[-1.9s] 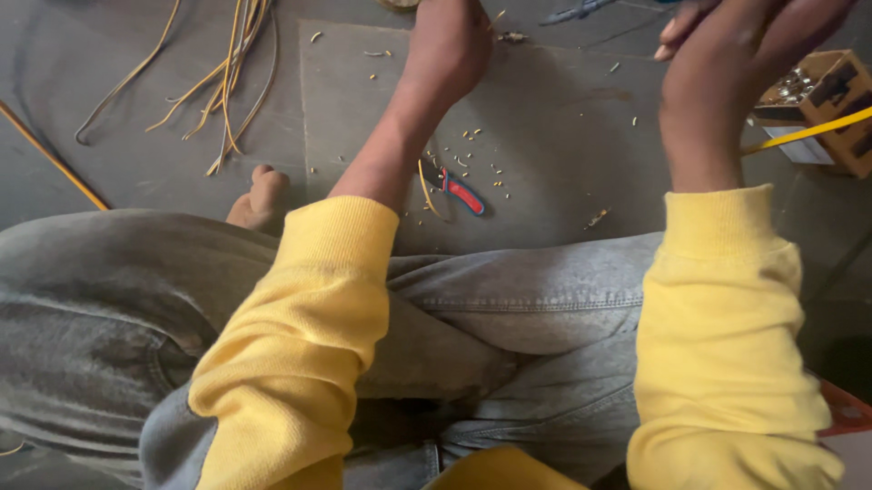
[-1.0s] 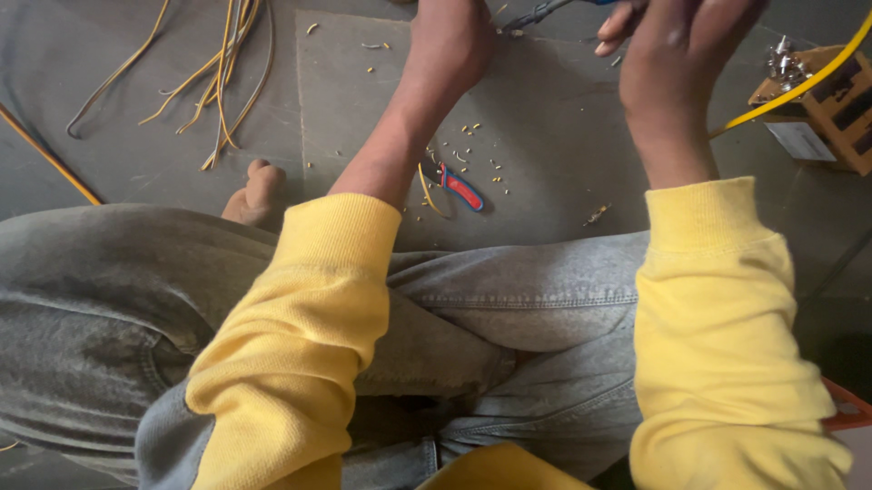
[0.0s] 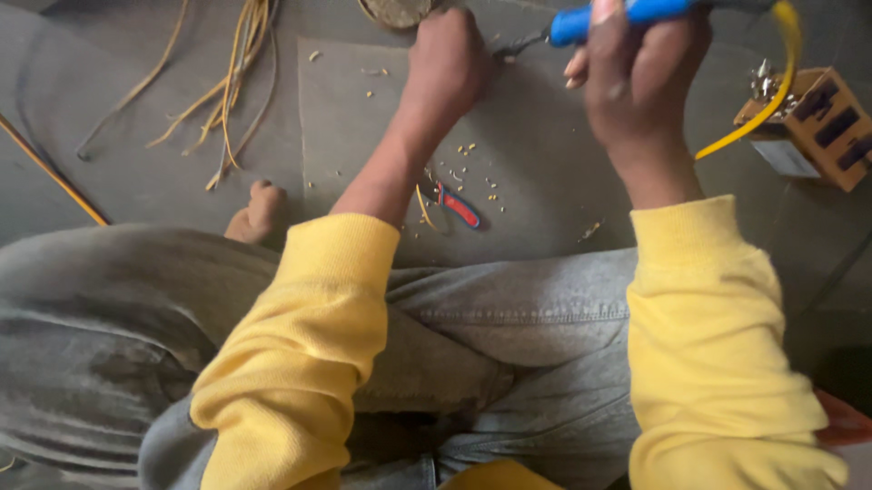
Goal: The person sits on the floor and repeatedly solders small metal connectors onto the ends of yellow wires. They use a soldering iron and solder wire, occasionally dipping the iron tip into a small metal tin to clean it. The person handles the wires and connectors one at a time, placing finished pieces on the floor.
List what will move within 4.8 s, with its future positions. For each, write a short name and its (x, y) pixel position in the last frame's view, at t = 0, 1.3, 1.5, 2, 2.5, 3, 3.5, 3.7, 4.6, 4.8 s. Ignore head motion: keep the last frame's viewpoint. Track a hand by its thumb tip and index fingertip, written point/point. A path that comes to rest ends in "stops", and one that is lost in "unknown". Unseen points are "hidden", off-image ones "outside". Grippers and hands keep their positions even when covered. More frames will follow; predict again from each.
blue soldering iron: (589, 20) (613, 32) (613, 30) (610, 27) (608, 27) hidden hidden hidden (806, 21) (703, 20)
right hand: outside/(610, 28) (583, 16)/(603, 28) (583, 16)/(606, 28) (585, 14)/(609, 18) (586, 13)/(603, 30) outside outside outside (842, 7)/outside (757, 2)/outside

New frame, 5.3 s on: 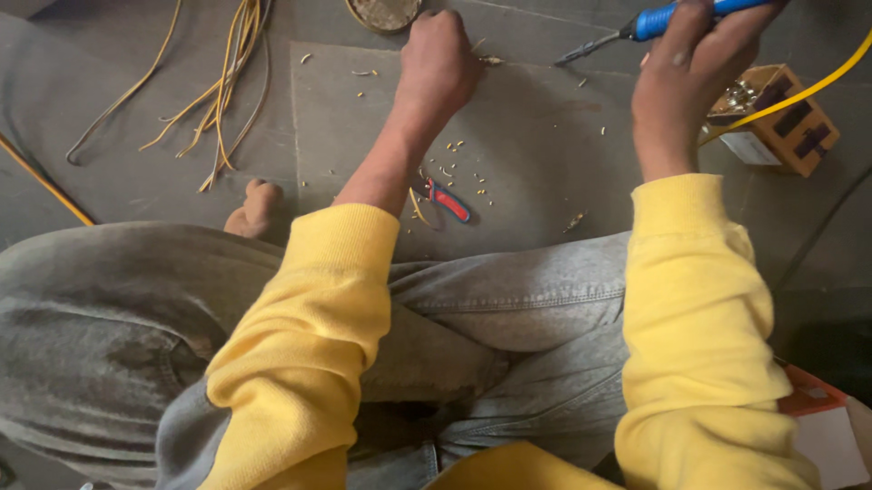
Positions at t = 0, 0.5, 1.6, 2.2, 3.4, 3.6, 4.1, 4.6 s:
blue soldering iron: (665, 20) (669, 22) (531, 41) (532, 45) (624, 27) (609, 29) (593, 33) (582, 38)
left hand: (470, 59)/(456, 41) (466, 56)/(457, 39) (477, 49)/(474, 41) (464, 48)/(465, 49) (463, 38)/(462, 40) stops
right hand: outside (704, 15)/outside (504, 77)/(512, 62) (503, 75)/(508, 61) outside outside outside (605, 50)/(610, 24)

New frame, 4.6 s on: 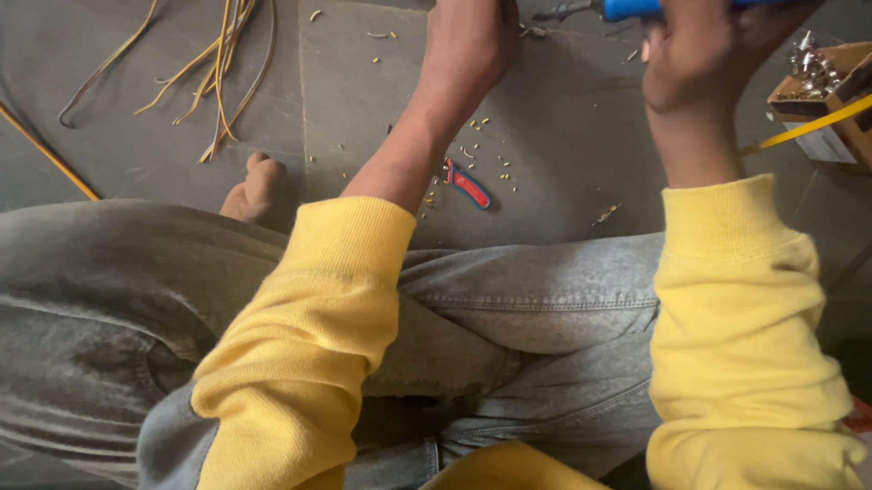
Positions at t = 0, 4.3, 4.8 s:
right hand: (662, 22)/outside (543, 49)/(556, 11) (546, 48)/(553, 14)

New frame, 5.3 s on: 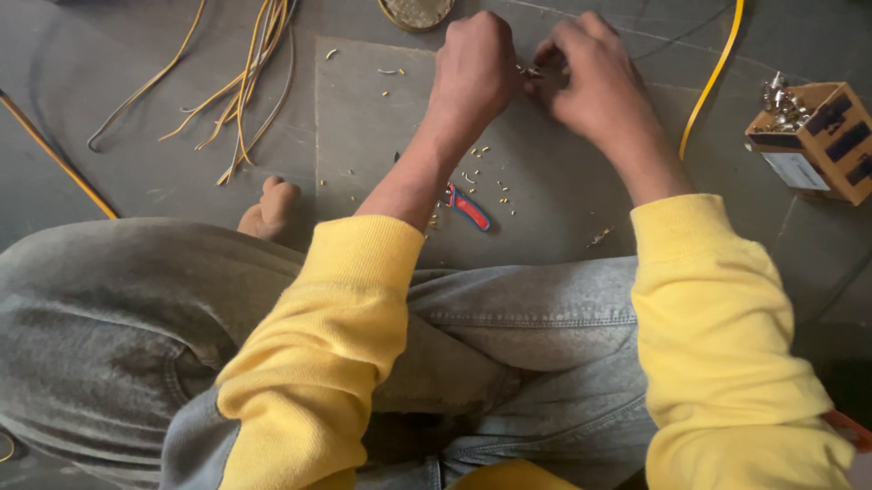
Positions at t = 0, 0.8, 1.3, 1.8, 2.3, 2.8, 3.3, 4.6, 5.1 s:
small metal connector: (531, 72) (537, 64) (539, 61) (554, 50) (562, 44) outside hidden hidden hidden
yellow and grey wire piece: hidden hidden hidden (527, 51) (533, 48) outside hidden hidden hidden
yellow and grey wire piece: hidden hidden hidden hidden hidden hidden hidden (182, 44) outside
left hand: (505, 51)/(498, 51) (526, 71)/(508, 50) (529, 62)/(499, 47) (513, 43)/(514, 37) (512, 40)/(518, 40) outside outside unknown
right hand: (532, 85)/(547, 57) (539, 77)/(550, 52) (545, 70)/(558, 47) (552, 63)/(567, 44) (569, 50)/(583, 27) outside outside outside outside

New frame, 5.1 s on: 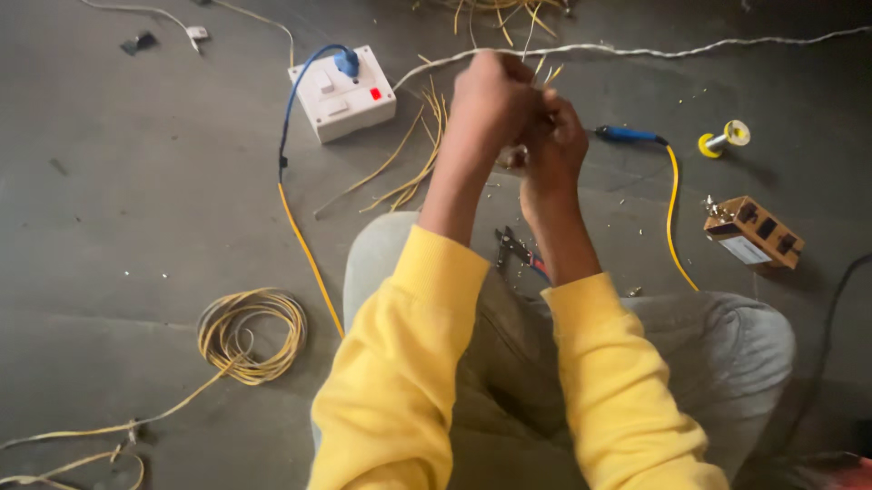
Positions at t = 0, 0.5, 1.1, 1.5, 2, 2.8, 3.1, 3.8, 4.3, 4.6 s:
small round metal tin: (514, 157) (514, 157) (514, 157) (514, 157) (536, 141) (626, 228) (621, 229) (623, 214) (604, 206) (526, 174)
yellow and grey wire piece: (535, 90) (516, 131) (531, 185) (535, 172) (504, 163) (548, 253) (548, 257) (476, 212) (476, 208) (519, 189)
left hand: (533, 89)/(515, 77) (525, 107)/(525, 101) (545, 133)/(546, 120) (567, 112)/(566, 99) (536, 120)/(540, 114) (607, 196)/(602, 193) (614, 201)/(608, 192) (606, 197)/(599, 186) (592, 188)/(589, 179) (537, 128)/(527, 124)
right hand: (523, 107)/(528, 96) (524, 130)/(522, 123) (524, 201)/(521, 195) (588, 193)/(586, 190) (506, 155)/(557, 115) (581, 244)/(652, 208) (581, 246)/(651, 209) (587, 235)/(656, 200) (573, 232)/(640, 201) (508, 184)/(562, 159)

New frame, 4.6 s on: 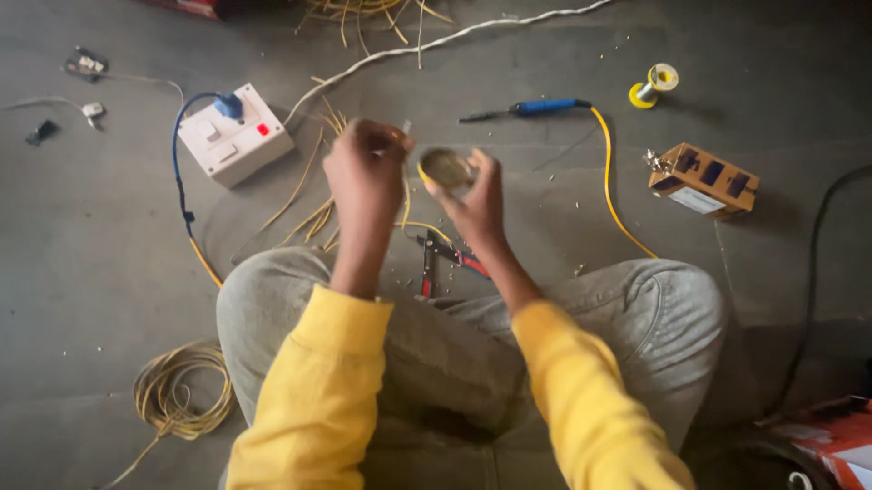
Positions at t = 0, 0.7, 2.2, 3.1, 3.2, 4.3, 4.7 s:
small round metal tin: (446, 170) (429, 147) stops
yellow and grey wire piece: (406, 197) (402, 208) (411, 202) (373, 199) (376, 209) (393, 234) (394, 236)
small metal connector: hidden hidden (607, 153) (533, 174) (507, 175) (491, 168) (492, 168)
left hand: (405, 133)/(394, 132) (421, 87)/(419, 84) (445, 96)/(445, 102) (467, 148)/(468, 153) (468, 166)/(470, 168) (480, 175)/(477, 171) (478, 173)/(475, 170)
right hand: (427, 185)/(476, 147) (671, 115)/(667, 118) (594, 169)/(607, 147) (535, 177)/(536, 174) (514, 171)/(515, 168) (500, 168)/(501, 161) (500, 169)/(499, 159)

